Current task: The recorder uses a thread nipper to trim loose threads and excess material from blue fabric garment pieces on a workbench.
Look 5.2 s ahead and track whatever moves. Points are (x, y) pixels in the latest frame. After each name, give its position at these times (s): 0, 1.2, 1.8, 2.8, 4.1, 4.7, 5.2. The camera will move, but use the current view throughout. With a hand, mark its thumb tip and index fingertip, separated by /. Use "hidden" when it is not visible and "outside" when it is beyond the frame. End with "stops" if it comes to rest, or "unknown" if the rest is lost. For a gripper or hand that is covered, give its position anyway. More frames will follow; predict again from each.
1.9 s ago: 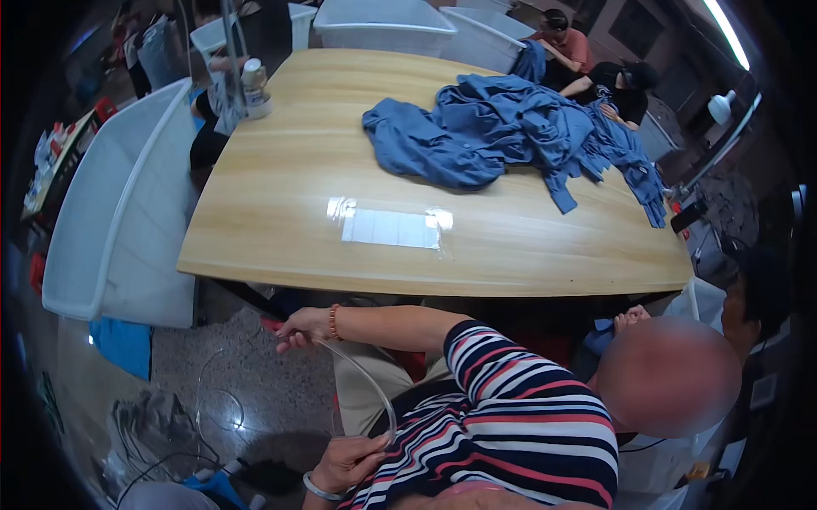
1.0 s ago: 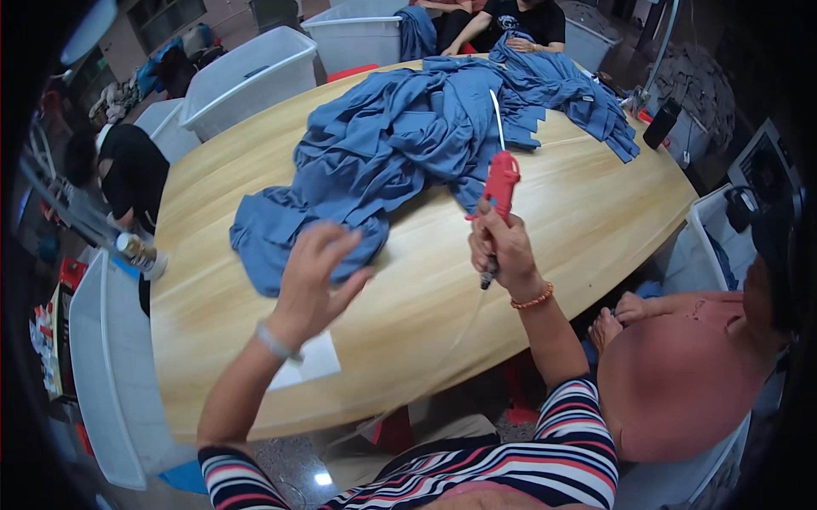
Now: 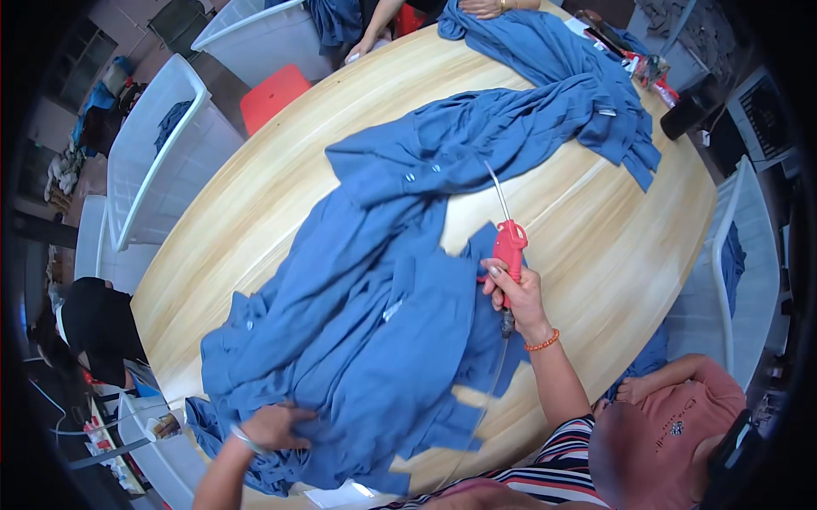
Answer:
red air blow gun with hose: (509, 252) (490, 408) (445, 475) (436, 481) (441, 433) (416, 469) (435, 462)
pile of blue shirts: (351, 331) (276, 430) stops
blue long-sleeved shirt: hidden (337, 401) (359, 382) (353, 376) (318, 398) (332, 375) (295, 417)
left hand: (309, 445)/(313, 418) (317, 487)/(293, 462) (346, 410)/(323, 397) (330, 402)/(332, 396) (346, 471)/(347, 451) (328, 405)/(335, 405) (338, 445)/(348, 451)
right hand: (493, 268)/(483, 262) (471, 420)/(492, 405) (455, 484)/(450, 473) (443, 492)/(442, 481) (446, 445)/(441, 431) (428, 481)/(427, 467) (451, 468)/(445, 454)

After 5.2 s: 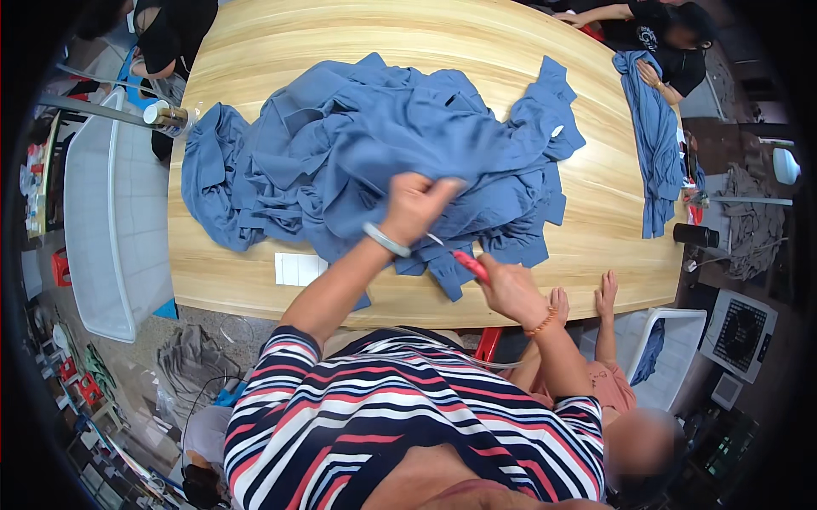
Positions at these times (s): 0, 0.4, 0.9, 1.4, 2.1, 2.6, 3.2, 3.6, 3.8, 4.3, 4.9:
red air blow gun with hose: (470, 265) (630, 266) (573, 226) (542, 204) (619, 204) (459, 238) (489, 221) (444, 210) (443, 203) (409, 182) (395, 171)
blue long-sleeved shirt: (447, 147) (611, 175) (632, 204) stops
blue long-sleeved shirt: hidden (446, 145) (450, 129) (376, 181) (468, 197) (465, 154) stops
blue long-sleeved shirt: hidden hidden hidden hidden (324, 183) (356, 177) (375, 180) (375, 176) (372, 170) (361, 167) (361, 168)
left hand: (459, 187)/(451, 201) (505, 283)/(515, 268) (382, 162)/(387, 156) (317, 243)/(295, 219) (557, 322)/(562, 308) (348, 177)/(342, 157) (366, 148)/(359, 148) (362, 154)/(360, 156) (351, 144)/(350, 146) (338, 139)/(342, 141) (326, 132)/(334, 134)
right hand: (481, 276)/(484, 261) (613, 259)/(611, 259) (561, 228)/(565, 218) (529, 211)/(531, 206) (598, 206)/(599, 202) (465, 254)/(458, 217) (491, 233)/(487, 198) (450, 226)/(448, 198) (446, 219)/(444, 191) (419, 196)/(419, 176) (404, 186)/(412, 167)

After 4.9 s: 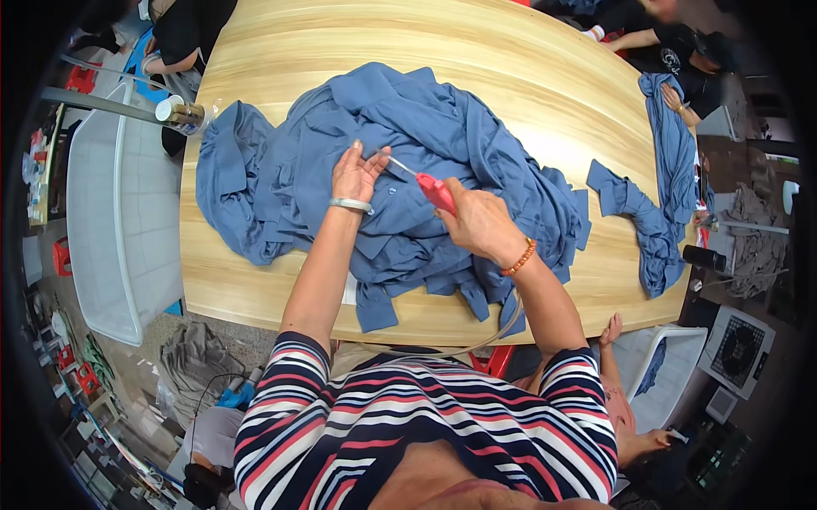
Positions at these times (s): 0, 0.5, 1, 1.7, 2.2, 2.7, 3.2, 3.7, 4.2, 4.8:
red air blow gun with hose: (437, 194) (457, 259) (446, 261) (512, 373) (553, 344) (584, 319) (609, 297) (606, 225) (552, 197) (563, 165)
blue long-sleeved shirt: (511, 172) (511, 172) (511, 172) (511, 172) (511, 172) (511, 172) (561, 236) (568, 224) (454, 217) (450, 201)
blue long-sleeved shirt: (396, 185) (396, 192) (400, 189) (545, 219) (536, 273) (694, 291) (629, 275) stops
left hand: (359, 142)/(366, 144) (379, 190)/(380, 192) (366, 200)/(366, 191) (554, 396)/(565, 398) (560, 459)/(560, 468) (645, 398)/(656, 396) (543, 143)/(561, 117) (510, 102)/(519, 96) (304, 230)/(306, 222) (340, 170)/(341, 160)
right hand: (446, 211)/(454, 191) (465, 276)/(470, 254) (453, 280)/(458, 263) (552, 274)/(557, 251) (549, 311)/(561, 279) (676, 332)/(697, 325) (605, 305)/(603, 310) (589, 233)/(593, 237) (536, 215)/(551, 206) (549, 195)/(556, 174)

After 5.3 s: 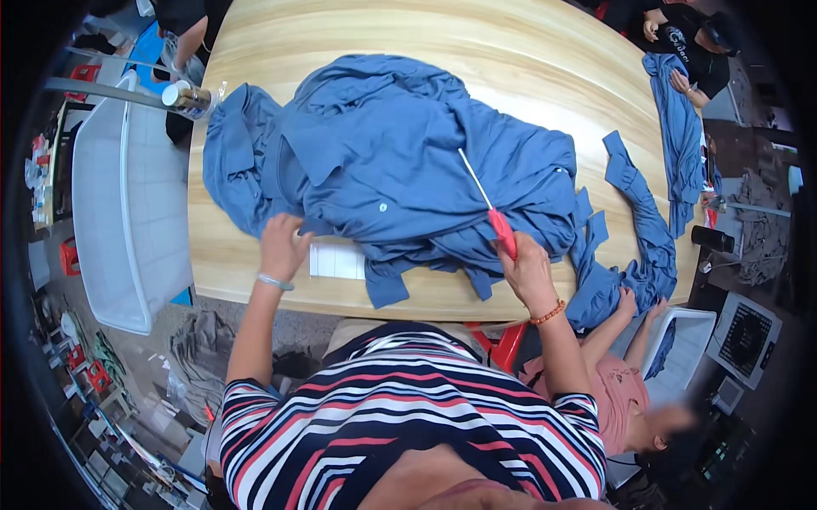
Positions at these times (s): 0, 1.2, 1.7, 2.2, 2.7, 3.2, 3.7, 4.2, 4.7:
red air blow gun with hose: (503, 232) (461, 237) (456, 292) (446, 295) (415, 287) (503, 267) (574, 248) (537, 239) (454, 236)
blue long-sleeved shirt: (428, 178) (422, 183) (424, 186) (420, 192) (403, 207) (628, 192) (632, 217) stops
blue long-sleeved shirt: hidden hidden hidden hidden hidden (467, 224) (462, 216) (400, 193) (419, 189)
left hand: (305, 233)/(301, 226) (387, 200)/(378, 197) (386, 220)/(381, 220) (374, 234)/(370, 225) (374, 245)/(376, 237) (496, 323)/(507, 311) (377, 212)/(375, 191) (283, 155)/(265, 144) (374, 159)/(372, 153)
right hand: (494, 253)/(507, 241) (464, 249)/(469, 234) (467, 301)/(470, 284) (452, 308)/(461, 297) (436, 295)/(435, 283) (648, 269)/(656, 270) (567, 259)/(574, 239) (531, 247)/(538, 222) (458, 249)/(457, 217)

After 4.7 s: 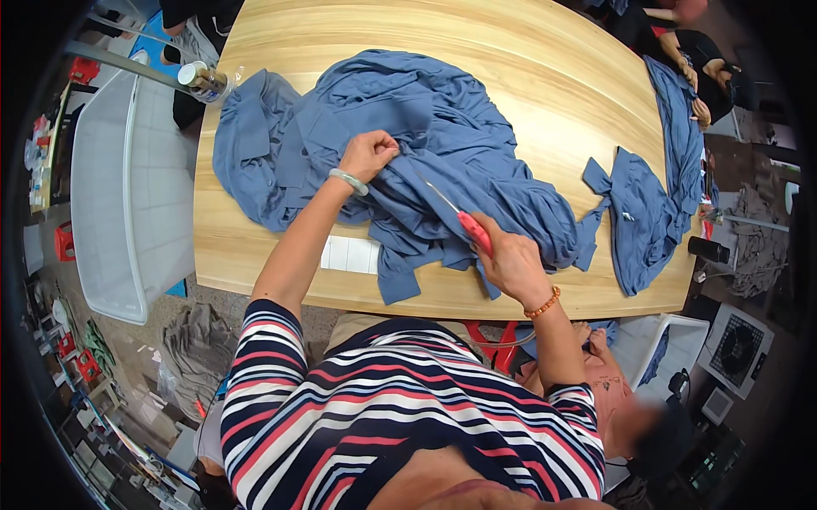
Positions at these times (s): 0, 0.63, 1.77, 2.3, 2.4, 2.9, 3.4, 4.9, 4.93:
red air blow gun with hose: (475, 232) (479, 233) (466, 207) (452, 253) (496, 260) (637, 286) (533, 220) (470, 168) (467, 167)
blue long-sleeved shirt: (440, 185) (437, 192) (446, 189) (447, 181) (492, 186) (619, 242) stops
blue long-sleeved shirt: hidden hidden hidden hidden (376, 134) (376, 134) (393, 151) (389, 142) (389, 140)
left hand: (394, 153)/(392, 147) (401, 159)/(390, 156) (400, 153)/(394, 157) (454, 172)/(452, 170) (515, 251)/(510, 243) (443, 216)/(442, 199) (298, 170)/(294, 163) (349, 116)/(347, 119) (353, 111)/(346, 117)
right hand: (478, 245)/(478, 213) (481, 245)/(479, 218) (470, 233)/(473, 212) (466, 264)/(465, 244) (484, 261)/(484, 241) (624, 290)/(629, 287) (529, 229)/(532, 209) (462, 178)/(474, 170) (458, 179)/(472, 170)

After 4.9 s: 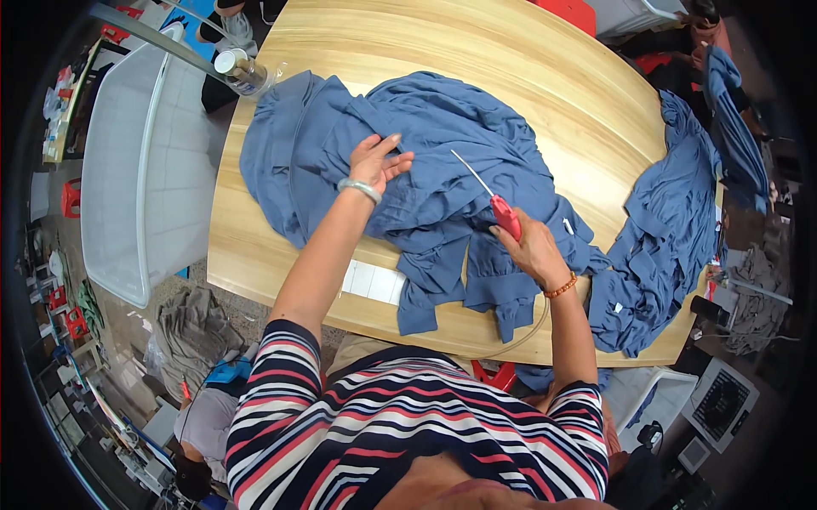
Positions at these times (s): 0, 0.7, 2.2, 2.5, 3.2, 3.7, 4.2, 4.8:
red air blow gun with hose: (506, 217) (426, 170) (417, 188) (406, 179) (462, 226) (452, 255) (450, 252) (447, 264)
blue long-sleeved shirt: (434, 178) (415, 162) (411, 166) (415, 166) (422, 178) (419, 180) (401, 178) (402, 179)
left hand: (397, 135)/(387, 137) (382, 144)/(379, 150) (359, 137)/(363, 139) (356, 133)/(361, 138) (401, 170)/(397, 167) (379, 184)/(378, 180) (383, 213)/(383, 211) (366, 205)/(368, 205)
right hand: (495, 228)/(509, 220) (428, 187)/(444, 175) (417, 200)/(436, 188) (406, 196)/(424, 183) (456, 239)/(470, 224) (450, 271)/(461, 254) (448, 265)/(455, 249) (445, 274)/(455, 261)

